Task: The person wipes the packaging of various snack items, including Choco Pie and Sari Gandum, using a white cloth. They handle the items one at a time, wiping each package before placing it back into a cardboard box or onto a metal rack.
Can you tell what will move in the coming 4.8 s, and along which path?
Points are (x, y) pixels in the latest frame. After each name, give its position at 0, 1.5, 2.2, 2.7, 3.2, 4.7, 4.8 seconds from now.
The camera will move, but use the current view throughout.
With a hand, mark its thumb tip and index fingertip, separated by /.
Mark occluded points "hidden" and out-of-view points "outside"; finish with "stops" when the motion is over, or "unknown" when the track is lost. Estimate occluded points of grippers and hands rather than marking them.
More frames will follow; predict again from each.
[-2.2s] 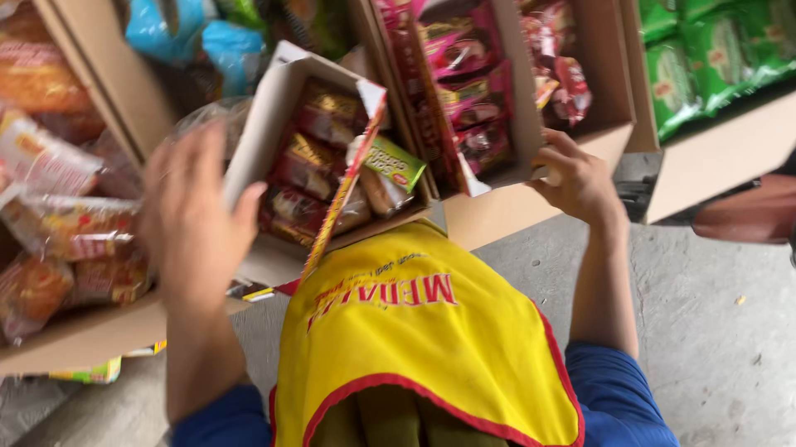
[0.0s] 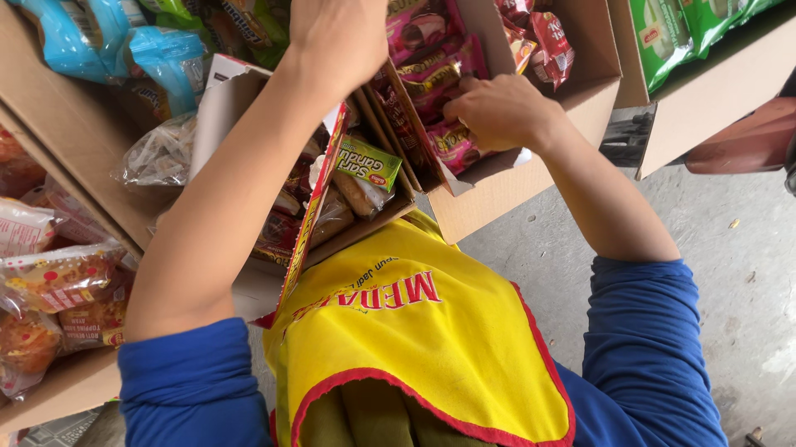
white wiping cloth: hidden (378, 82) outside outside outside (274, 24) outside
red Choco Pie packet: hidden (217, 60) (261, 48) (279, 50) (293, 77) (350, 21) (335, 100)
left hand: (369, 11)/(374, 6) (262, 81)/(253, 47) (151, 30)/outside outside outside (386, 98)/(359, 27) (391, 114)/(364, 53)
right hand: (480, 134)/(456, 118) (419, 110)/(400, 67) (331, 77)/(265, 35) (319, 2)/outside (342, 52)/outside (377, 83)/(314, 77) (383, 59)/(320, 56)

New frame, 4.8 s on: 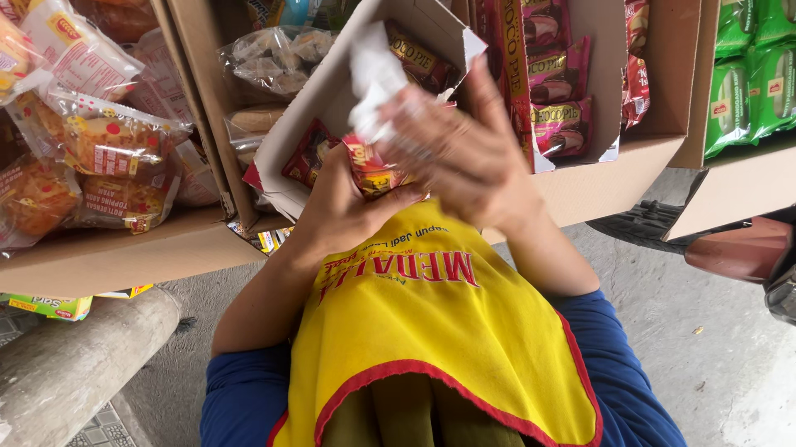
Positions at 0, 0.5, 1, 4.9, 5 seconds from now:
white wiping cloth: (377, 89) (450, 104) (400, 120) hidden hidden
red Choco Pie packet: (377, 164) (393, 171) (365, 170) hidden hidden
left hand: (416, 190)/(410, 144) (395, 191)/(383, 102) (343, 159)/(374, 119) unknown
right hand: (422, 156)/(381, 146) (488, 156)/(472, 110) (408, 182)/(375, 162) (491, 174)/(489, 156) (491, 174)/(488, 155)

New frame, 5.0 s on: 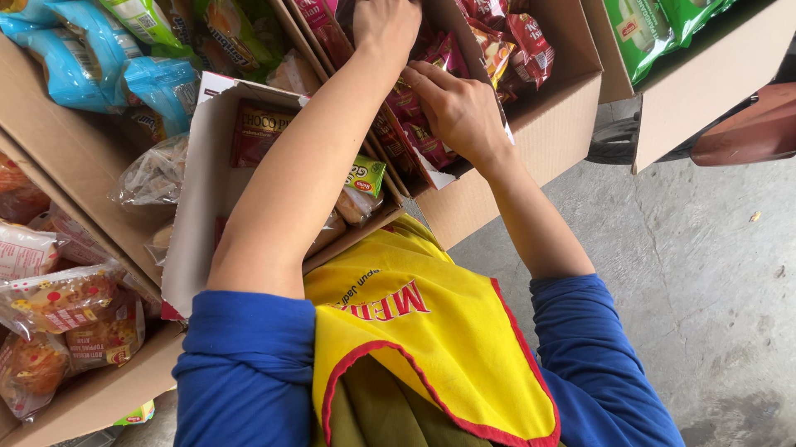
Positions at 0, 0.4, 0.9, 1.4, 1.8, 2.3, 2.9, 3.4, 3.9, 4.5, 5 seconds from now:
white wiping cloth: hidden hidden hidden (404, 158) (350, 186) (299, 205) (262, 219) (194, 171) (257, 235) (296, 268) (254, 204)
red Choco Pie packet: hidden (233, 276) (233, 276) (233, 276) (253, 264) outside outside outside outside outside (65, 347)
left hand: (395, 17)/(398, 7) (396, 38)/(397, 20) (371, 84)/(379, 58) (252, 224)/(257, 196) (265, 231)/(272, 211) (212, 210)/(207, 159) (91, 185)/(230, 141) (124, 199)/(229, 114) (103, 216)/(195, 139) (227, 237)/(203, 176) (298, 257)/(284, 217)
right hand: (421, 93)/(405, 71) (421, 96)/(400, 75) (395, 106)/(381, 91) (375, 120)/(363, 109) (338, 172)/(323, 142) (322, 214)/(299, 186) (289, 262)/(248, 261) (264, 212)/(195, 206) (289, 283)/(275, 280) (333, 289)/(319, 283) (279, 260)/(266, 262)

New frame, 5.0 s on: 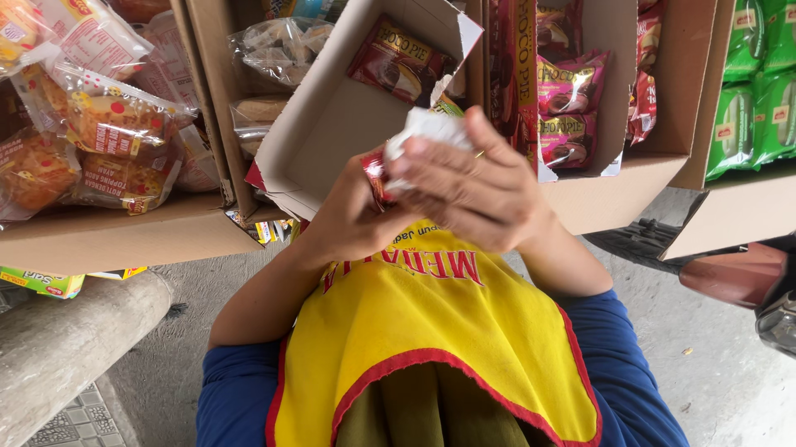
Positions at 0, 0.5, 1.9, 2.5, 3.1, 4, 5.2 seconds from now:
white wiping cloth: (425, 139) (433, 171) (378, 175) (398, 160) (458, 69) (379, 159) (375, 189)
red Choco Pie packet: (379, 174) (400, 171) (345, 94) (327, 103) (338, 108) (336, 108) (371, 110)
left hand: (434, 203)/(443, 163) (428, 211)/(442, 141) (275, 80)/(332, 35) (265, 85)/(341, 60) (267, 81)/(343, 57) (295, 114)/(335, 67) (305, 110)/(401, 104)
right hand: (417, 199)/(405, 194) (422, 232)/(423, 223) (387, 227)/(374, 211) (395, 212)/(386, 202) (442, 120)/(431, 115) (385, 203)/(374, 192) (381, 226)/(370, 211)

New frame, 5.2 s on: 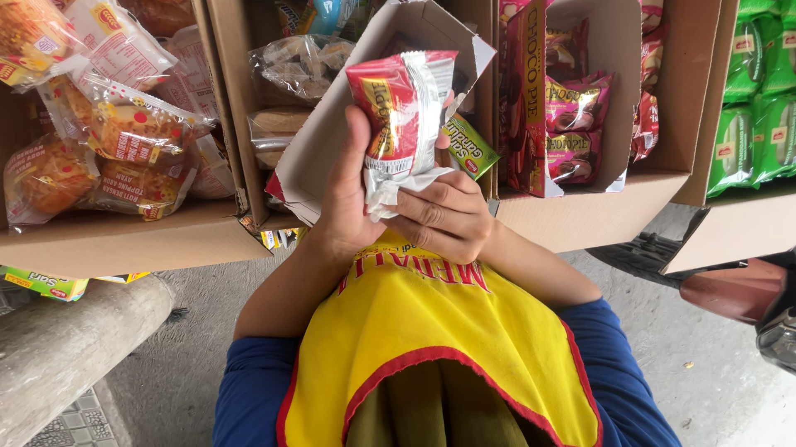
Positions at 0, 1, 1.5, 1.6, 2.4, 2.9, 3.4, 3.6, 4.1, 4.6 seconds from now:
white wiping cloth: (398, 191) (515, 182) (633, 153) (614, 142) hidden hidden hidden hidden hidden hidden
red Choco Pie packet: (400, 114) (482, 158) (601, 97) (615, 81) (545, 77) (543, 74) stops
red Choco Pie packet: (384, 95) (384, 95) (384, 95) (384, 95) (384, 95) (384, 95) (384, 95) (386, 102) (389, 115) (391, 125)
open Choco Pie carton, white inside: (376, 118) (376, 118) (376, 118) (376, 118) (376, 118) (376, 118) (376, 118) (376, 118) (348, 165) (354, 143)
left hand: (338, 113)/(427, 110) (439, 136)/(486, 116) (606, 112)/(612, 67) (613, 107)/(619, 42) (516, 88)/(556, 39) (517, 93)/(531, 85) (514, 112)/(531, 98) (465, 123)/(473, 105) (371, 115)/(382, 81) (380, 135)/(389, 93)
right hand: (403, 228)/(394, 213) (560, 199)/(561, 199) (700, 121)/(667, 108) (671, 101)/(658, 82) (568, 100)/(579, 84) (551, 119)/(551, 120) (543, 121)/(539, 117) (513, 125)/(514, 112) (386, 129)/(382, 124) (396, 134)/(400, 136)

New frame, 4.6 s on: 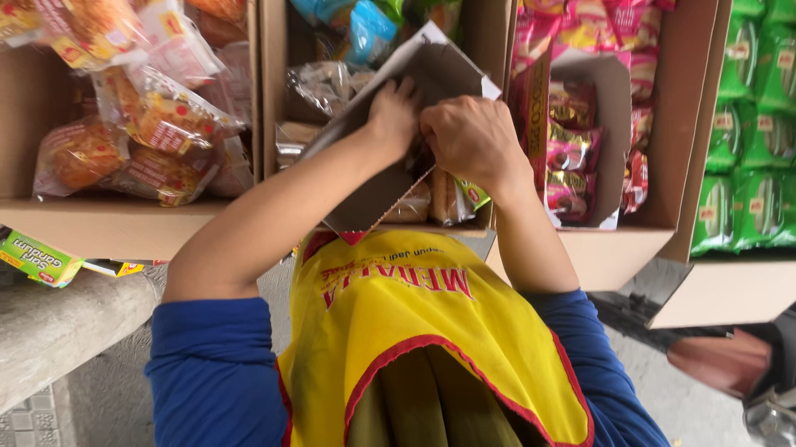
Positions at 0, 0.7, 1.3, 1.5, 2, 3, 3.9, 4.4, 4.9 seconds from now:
white wiping cloth: hidden (407, 109) (297, 62) (225, 102) (232, 157) (250, 53) (240, 201) (292, 184) (228, 128)
red Choco Pie packet: (417, 139) (347, 105) (299, 154) (285, 167) (272, 157) (290, 190) (228, 157) (245, 165) (276, 190)
open Choco Pie carton, white inside: (392, 134) (362, 124) stops
left hand: (405, 146)/(419, 109) (372, 148)/(321, 93) (244, 138)/(302, 110) (197, 141)/(267, 103) (192, 161)/(246, 109) (306, 205)/(278, 143) (175, 162)/(228, 112) (184, 161)/(228, 117) (196, 161)/(237, 121)
right hand: (433, 130)/(436, 133) (362, 103)/(362, 46) (301, 29)/(284, 17) (288, 143)/(235, 128) (294, 186)/(255, 185) (324, 101)/(268, 98) (288, 238)/(255, 239) (326, 207)/(307, 213) (314, 183)/(247, 164)

